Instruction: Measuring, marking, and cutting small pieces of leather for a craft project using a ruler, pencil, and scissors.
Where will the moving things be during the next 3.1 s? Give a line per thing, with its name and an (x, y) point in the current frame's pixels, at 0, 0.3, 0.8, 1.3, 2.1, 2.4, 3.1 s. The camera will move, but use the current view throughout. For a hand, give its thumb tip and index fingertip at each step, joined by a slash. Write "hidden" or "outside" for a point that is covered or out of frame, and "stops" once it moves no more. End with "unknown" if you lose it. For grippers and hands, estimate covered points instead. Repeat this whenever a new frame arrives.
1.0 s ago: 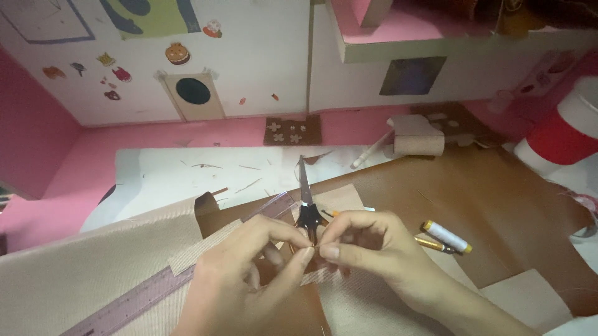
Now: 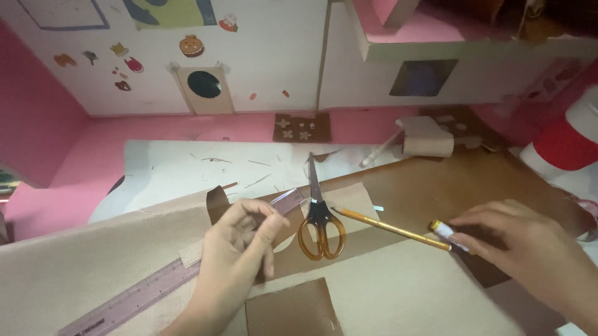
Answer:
white thread spool with yellow ends: (450, 235) (434, 227) (417, 222) (434, 189) (406, 214) (402, 216) (403, 225)
right hand: (457, 240)/(452, 225) (434, 235)/(427, 228) (420, 215)/(423, 219) (451, 183)/(446, 188) (429, 229)/(404, 220) (415, 228)/(399, 218) (405, 218)/(406, 217)

